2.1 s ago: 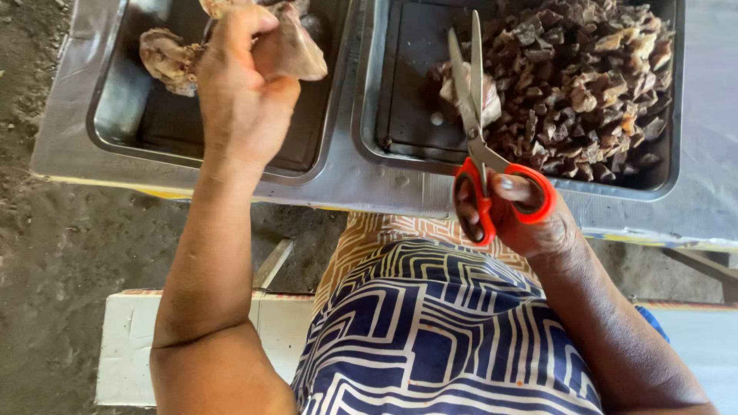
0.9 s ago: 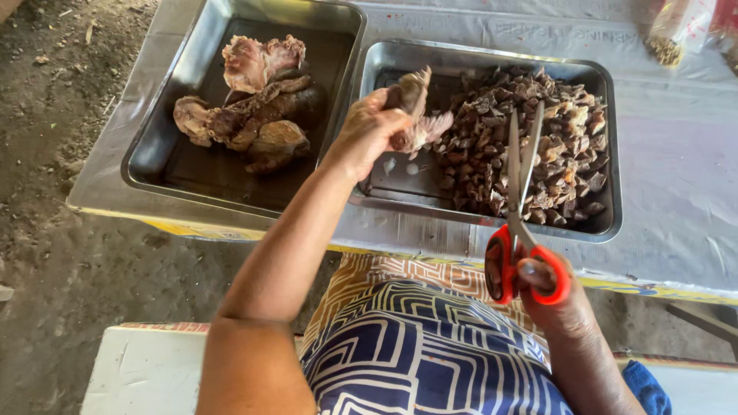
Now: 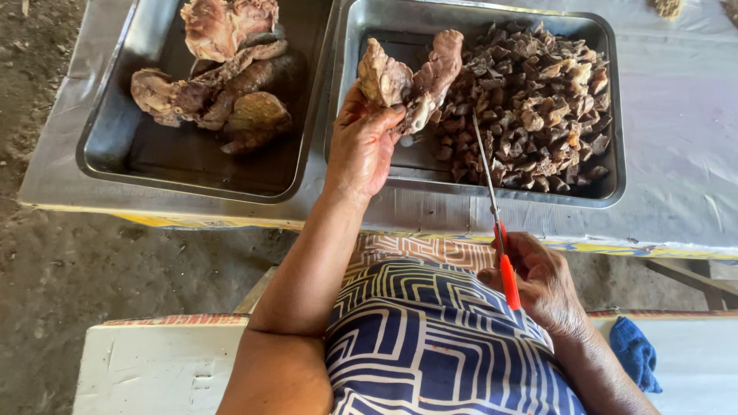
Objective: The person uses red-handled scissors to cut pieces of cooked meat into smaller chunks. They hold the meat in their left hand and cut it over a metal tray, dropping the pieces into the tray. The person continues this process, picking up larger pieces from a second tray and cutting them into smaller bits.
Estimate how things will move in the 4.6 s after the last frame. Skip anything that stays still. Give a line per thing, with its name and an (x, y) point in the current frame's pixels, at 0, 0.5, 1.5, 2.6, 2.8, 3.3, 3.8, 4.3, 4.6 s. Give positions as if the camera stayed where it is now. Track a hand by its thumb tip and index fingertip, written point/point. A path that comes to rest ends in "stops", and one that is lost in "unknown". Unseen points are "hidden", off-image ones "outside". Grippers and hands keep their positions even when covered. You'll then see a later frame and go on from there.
red-handled scissors: (496, 213) (489, 210) (518, 201) (485, 209) (481, 210) (480, 193) (489, 211) (476, 206) (471, 204)
large cooked meat piece: (398, 85) (422, 112) (418, 107) (459, 143) (453, 130) (447, 137) (415, 123) (447, 150) (441, 137)
left hand: (396, 109)/(384, 74) (415, 138)/(411, 92) (404, 130)/(402, 88) (447, 161)/(442, 121) (445, 157)/(440, 118) (443, 167)/(441, 127) (415, 147)/(412, 104) (443, 181)/(454, 133) (437, 154)/(421, 116)
right hand: (483, 274)/(495, 245) (472, 273)/(499, 241) (486, 259)/(499, 232) (472, 264)/(497, 240) (467, 265)/(491, 249) (466, 259)/(481, 242) (473, 275)/(507, 235) (460, 266)/(492, 230) (460, 258)/(491, 242)

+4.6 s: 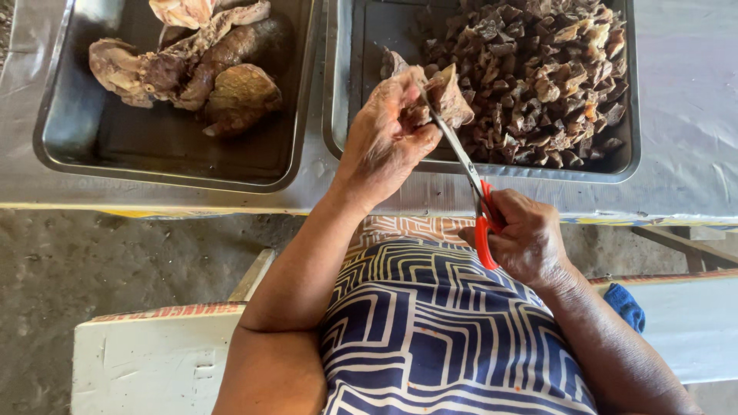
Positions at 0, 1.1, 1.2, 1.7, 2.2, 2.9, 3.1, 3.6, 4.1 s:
red-handled scissors: (473, 175) (476, 167) (475, 162) (497, 157) (498, 166) (535, 167) (540, 173) (530, 180) (498, 186)
large cooked meat piece: (442, 101) (466, 114) (464, 106) (375, 49) (415, 84) (407, 93) (407, 93) (407, 93) hidden
small grey-brown meat chunk: (392, 63) (392, 63) (392, 63) (392, 63) hidden hidden hidden (457, 40) (481, 76)
left hand: (438, 121)/(420, 77) (447, 138)/(460, 114) (445, 125)/(450, 110) (373, 66)/(368, 46) (407, 47)/(406, 38) (382, 67)/(389, 58) (376, 55)/(381, 49) (422, 32)/(426, 25) (425, 80)/(447, 55)
right hand: (461, 233)/(494, 216) (461, 232)/(475, 212) (463, 230)/(470, 211) (492, 215)/(488, 196) (572, 209)/(490, 221) (562, 216)/(509, 208) (560, 227)/(513, 214) (526, 234)/(508, 219) (483, 246)/(505, 218)

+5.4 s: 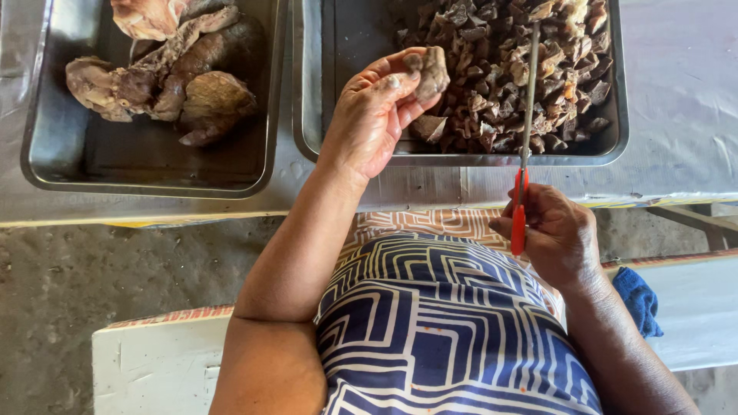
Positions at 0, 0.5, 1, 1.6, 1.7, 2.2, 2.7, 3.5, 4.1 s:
red-handled scissors: (525, 153) (505, 167) (487, 168) (472, 167) (471, 168) (469, 160) (494, 153) (498, 178) (504, 171)
small grey-brown meat chunk: (430, 74) (430, 69) (447, 86) (433, 72) (430, 71) (441, 83) (399, 75) (473, 97) (468, 68)
left hand: (412, 74)/(425, 54) (415, 84)/(417, 55) (430, 101)/(434, 75) (422, 93)/(426, 69) (421, 91)/(425, 68) (428, 102)/(434, 85) (391, 90)/(399, 62) (456, 96)/(466, 87) (451, 69)/(457, 55)
right hand: (496, 223)/(511, 198) (484, 234)/(520, 187) (466, 234)/(502, 188) (460, 228)/(485, 207) (461, 227)/(484, 209) (452, 228)/(482, 192) (482, 225)/(493, 201) (486, 245)/(506, 211) (484, 245)/(504, 213)

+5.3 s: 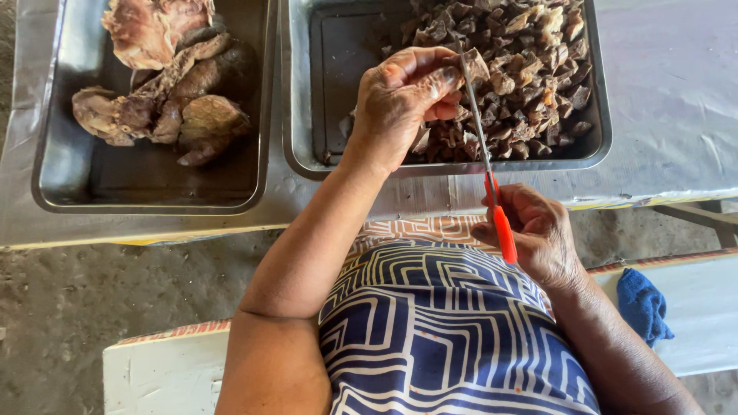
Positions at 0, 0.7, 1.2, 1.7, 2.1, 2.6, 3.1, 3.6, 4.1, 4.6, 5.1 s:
red-handled scissors: (487, 159) (528, 156) (522, 164) (500, 173) (479, 175) (497, 164) (503, 154) (544, 152) (516, 170) (479, 183) (487, 180)
wedge-shaped meat chunk: (414, 143) (414, 143) (414, 143) (414, 143) hidden hidden hidden hidden (411, 104) (435, 109) (425, 103)
left hand: (451, 68)/(459, 58) (427, 110)/(403, 107) (406, 94)/(405, 96) (407, 90)/(406, 58) (436, 101)/(434, 79) (457, 71)/(460, 53) (474, 64)/(480, 53) (427, 135)/(407, 126) (408, 109)/(417, 83) (430, 113)/(426, 82) (432, 106)/(437, 90)
right hand: (473, 231)/(486, 204) (507, 208)/(513, 191) (498, 223)/(507, 196) (484, 243)/(507, 203) (470, 248)/(492, 207) (481, 228)/(497, 200) (490, 215)/(500, 191) (536, 203)/(529, 186) (503, 231)/(509, 205) (477, 253)/(493, 215) (483, 242)/(498, 217)

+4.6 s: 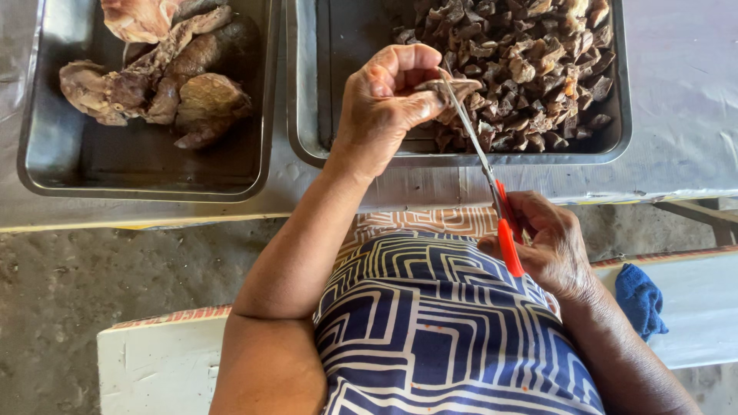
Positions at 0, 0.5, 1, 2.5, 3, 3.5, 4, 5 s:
red-handled scissors: (488, 171) (496, 168) (501, 165) (514, 157) (498, 164) (498, 132) (527, 155) (515, 176)
large cooked meat piece: hidden hidden hidden hidden hidden hidden (396, 95) (409, 56)
wedge-shaped meat chunk: (447, 90) (438, 83) (454, 63) (446, 83) (465, 66) hidden hidden hidden
left hand: (441, 94)/(438, 60) (444, 86)/(450, 69) (438, 78)/(440, 61) (439, 87)/(442, 69) (449, 81)/(449, 65) (451, 49)/outside (388, 110)/(372, 88) (409, 65)/(407, 43)
right hand: (482, 244)/(500, 205) (489, 233)/(506, 208) (478, 235)/(513, 196) (502, 228)/(514, 202) (472, 232)/(510, 189) (487, 201)/(499, 170) (517, 209)/(521, 194) (505, 238)/(507, 206)

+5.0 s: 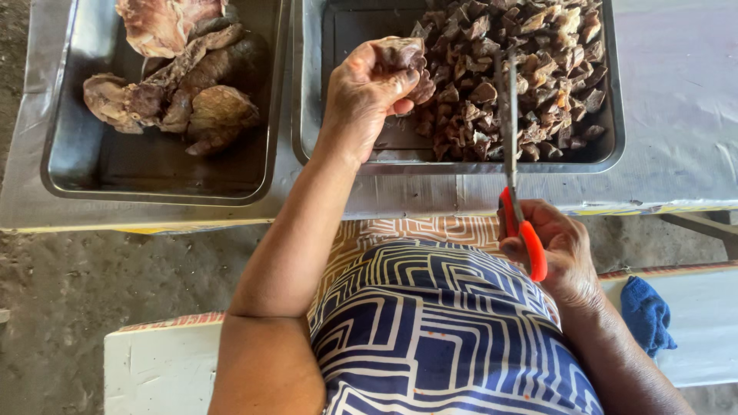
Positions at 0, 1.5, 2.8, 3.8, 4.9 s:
red-handled scissors: (511, 182) (487, 174) (478, 173) (490, 175) (492, 183)
large cooked meat piece: (406, 67) (423, 84) (441, 87) (439, 92) (446, 106)
left hand: (407, 76)/(405, 55) (426, 97)/(406, 79) (437, 108)/(422, 91) (427, 103)/(428, 77) (437, 121)/(415, 59)
right hand: (500, 242)/(504, 212) (490, 239)/(492, 211) (466, 245)/(488, 209) (489, 246)/(502, 214) (488, 251)/(511, 211)

